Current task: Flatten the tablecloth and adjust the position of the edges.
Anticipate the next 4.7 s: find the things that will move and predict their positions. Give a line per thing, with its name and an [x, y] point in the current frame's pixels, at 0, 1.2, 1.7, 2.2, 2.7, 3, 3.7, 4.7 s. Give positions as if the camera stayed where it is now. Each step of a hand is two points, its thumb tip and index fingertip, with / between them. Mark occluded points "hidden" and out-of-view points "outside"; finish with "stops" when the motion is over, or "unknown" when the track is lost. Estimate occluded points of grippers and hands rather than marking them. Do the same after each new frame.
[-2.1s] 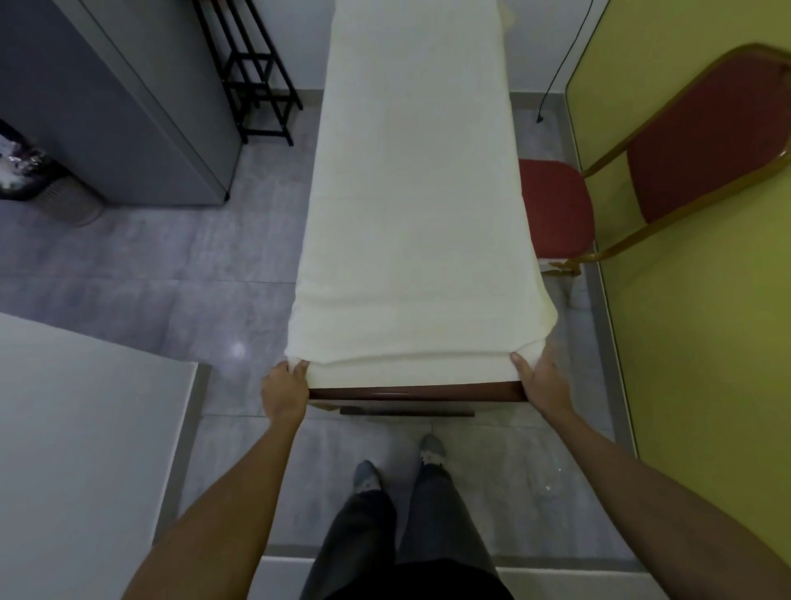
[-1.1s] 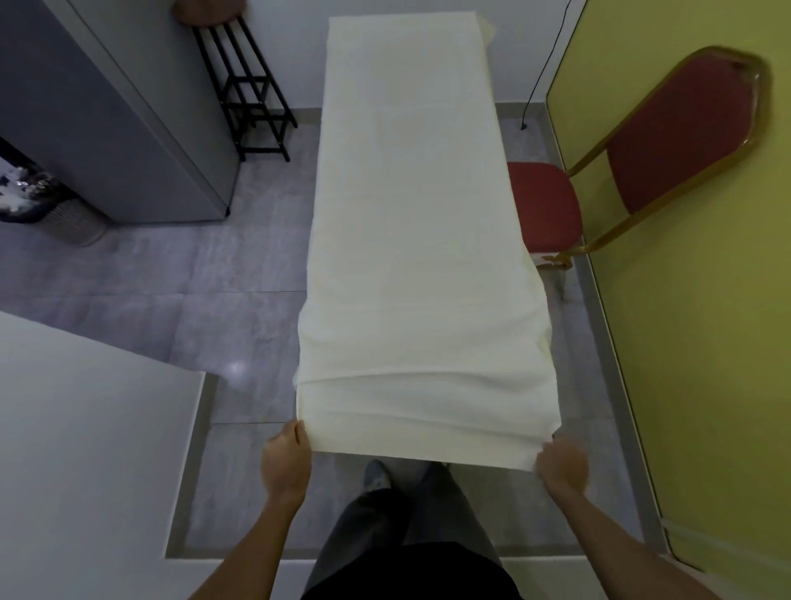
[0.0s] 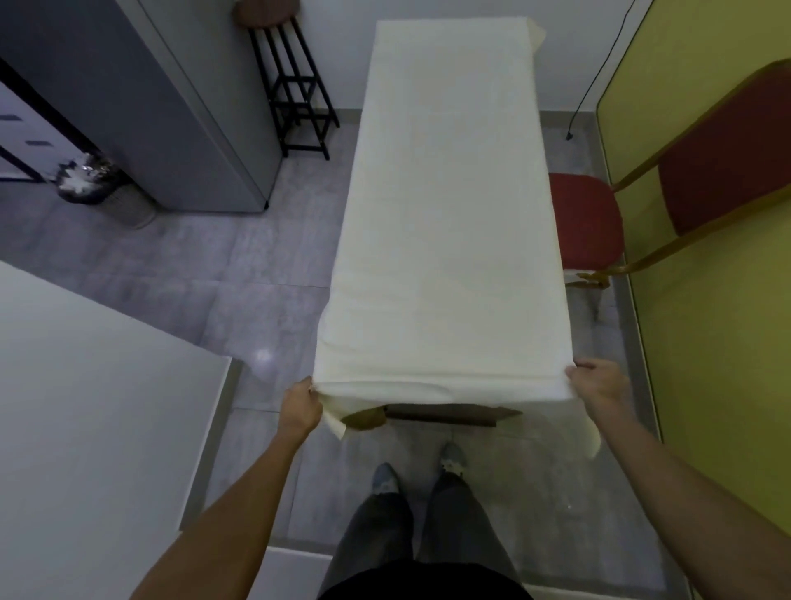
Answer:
cream-white tablecloth: [451, 192] [451, 187] [456, 187] [454, 182] [457, 181] [465, 181] [453, 193] [454, 194]
left hand: [317, 389]/[323, 396] [317, 358]/[324, 366] [314, 360]/[318, 373] [328, 356]/[310, 360] [327, 350]/[330, 369] [343, 361]/[344, 369] [397, 349]/[368, 319] [412, 354]/[383, 322]
right hand: [566, 371]/[573, 364] [573, 360]/[574, 371] [588, 389]/[585, 405] [580, 358]/[580, 376] [577, 352]/[571, 366] [595, 355]/[590, 368] [567, 362]/[568, 372] [521, 336]/[541, 304]

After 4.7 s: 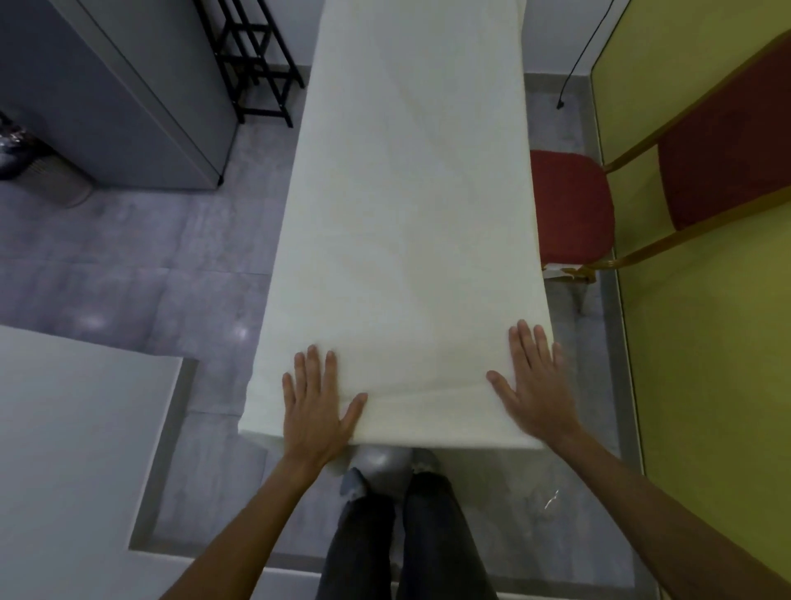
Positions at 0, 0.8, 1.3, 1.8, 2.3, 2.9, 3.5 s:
cream-white tablecloth: [413, 192] [406, 176] [377, 171] [385, 181] [393, 162] [404, 104] [407, 91]
left hand: [359, 396]/[326, 354] [343, 357]/[317, 310] [323, 339]/[319, 298] [291, 290]/[309, 261] [315, 185]/[349, 171] [371, 79]/[404, 73] [382, 65]/[420, 62]
right hand: [494, 371]/[518, 330] [433, 365]/[456, 328] [375, 330]/[424, 336] [377, 330]/[428, 334] [384, 278]/[418, 310] [361, 182]/[394, 209] [410, 109]/[434, 143]

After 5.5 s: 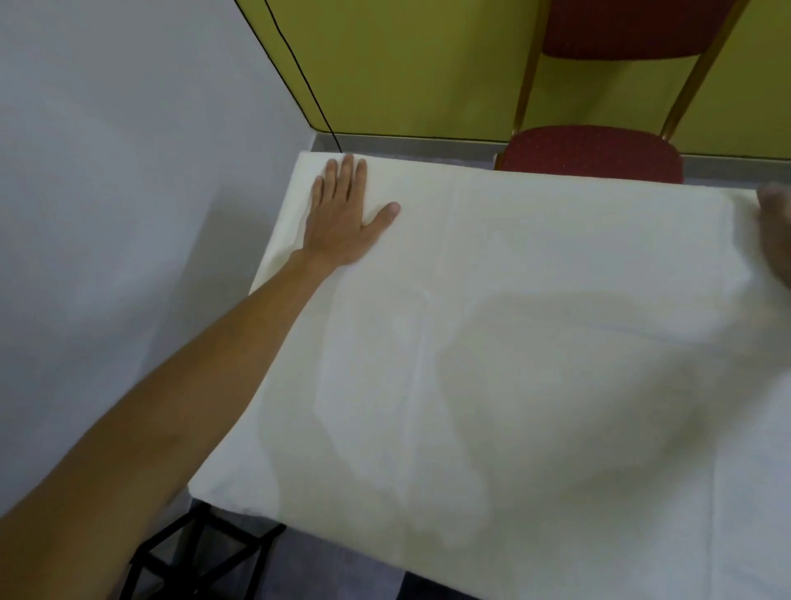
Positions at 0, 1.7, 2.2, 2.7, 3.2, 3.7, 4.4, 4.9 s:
cream-white tablecloth: hidden hidden hidden hidden [717, 417] [710, 424] [731, 425] [756, 435]

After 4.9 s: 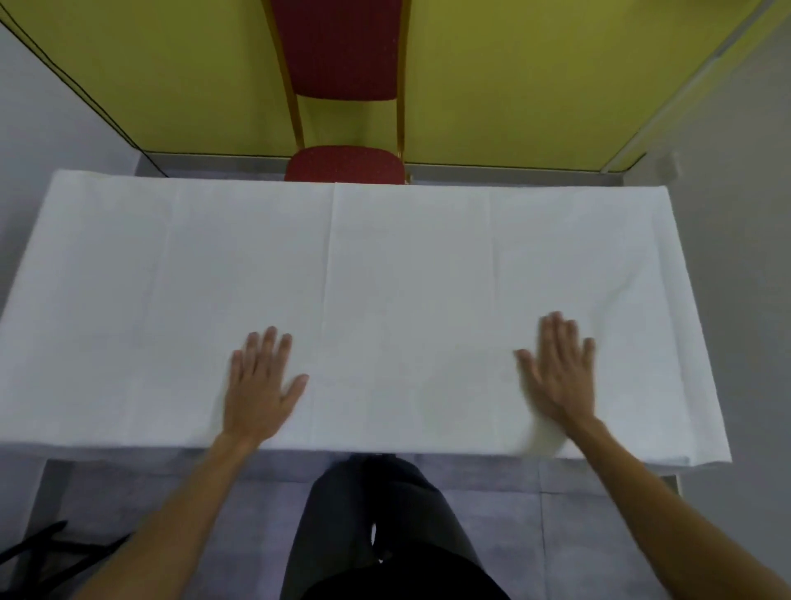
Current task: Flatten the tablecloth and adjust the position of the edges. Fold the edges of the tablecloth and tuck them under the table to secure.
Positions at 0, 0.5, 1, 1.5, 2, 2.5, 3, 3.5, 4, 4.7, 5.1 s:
cream-white tablecloth: [329, 309] [334, 319] [395, 333] [472, 334] [495, 340] [495, 316] [508, 331] [527, 336] [484, 314] [544, 245] [569, 239]
left hand: [301, 377]/[283, 341] [433, 421]/[423, 379] [602, 456]/[579, 392] [667, 477]/[646, 401] [711, 469]/[693, 437] [726, 466]/[695, 437] [709, 477]/[692, 451] [742, 440]/[687, 388] [733, 438]/[672, 395] [656, 213]/[639, 196] [651, 202]/[645, 197]
right hand: [523, 351]/[550, 323] [538, 415]/[554, 378] [608, 440]/[620, 399] [720, 479]/[716, 421] [717, 453]/[706, 444] [710, 462]/[699, 455] [743, 480]/[726, 471] [725, 375]/[686, 361] [701, 277]/[662, 258] [666, 202]/[649, 196] [630, 208]/[629, 205]

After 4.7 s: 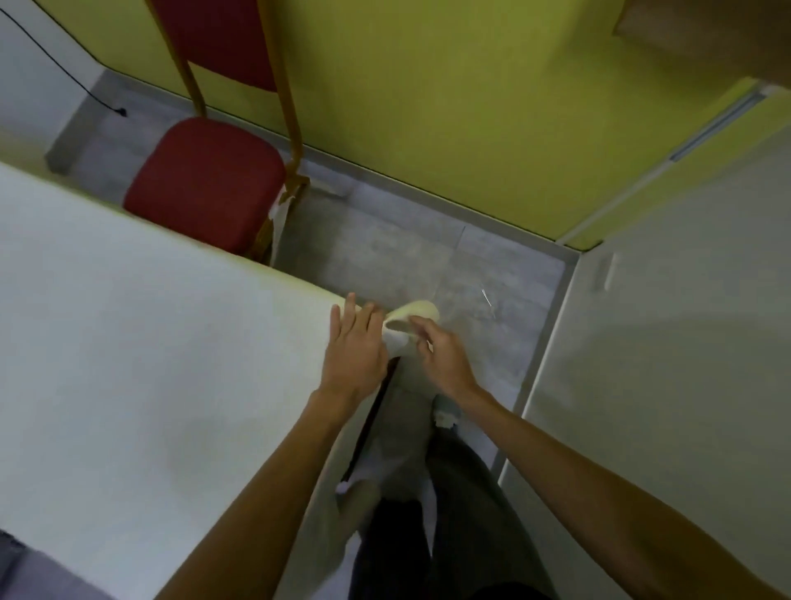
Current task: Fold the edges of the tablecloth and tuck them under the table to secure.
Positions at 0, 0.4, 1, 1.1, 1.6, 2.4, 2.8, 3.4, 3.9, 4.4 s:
cream-white tablecloth: [87, 359] [140, 358] [151, 364] [154, 371] [158, 372] [213, 372] [188, 383] [152, 402] [130, 400] [140, 407]
left hand: [384, 348]/[380, 319] [391, 331]/[387, 322] [392, 329]/[390, 322] [391, 330]/[390, 321] [390, 334]/[391, 324] [390, 326]/[389, 330] [389, 328]/[391, 331] [396, 332]/[390, 325] [389, 339]/[372, 296] [393, 335]/[369, 298]
right hand: [421, 338]/[412, 320] [398, 323]/[397, 320] [419, 328]/[413, 319] [431, 329]/[420, 323] [445, 337]/[441, 333] [466, 371]/[464, 360] [439, 410]/[438, 391] [388, 409]/[388, 402] [359, 414]/[359, 412] [404, 307]/[391, 302]

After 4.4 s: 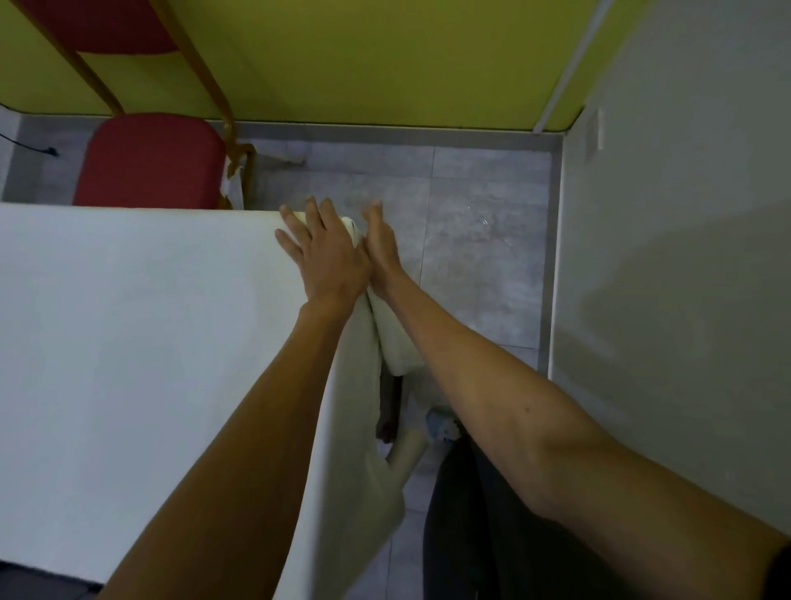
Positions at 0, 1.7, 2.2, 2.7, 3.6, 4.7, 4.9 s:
cream-white tablecloth: [99, 384] [57, 371] [77, 370] [4, 382] [9, 431] outside outside
left hand: [367, 233]/[327, 201] [361, 237]/[330, 200] [361, 237]/[326, 197] [353, 242]/[304, 216] [332, 494]/[254, 507] [359, 589]/[365, 592] [364, 599]/[361, 593]

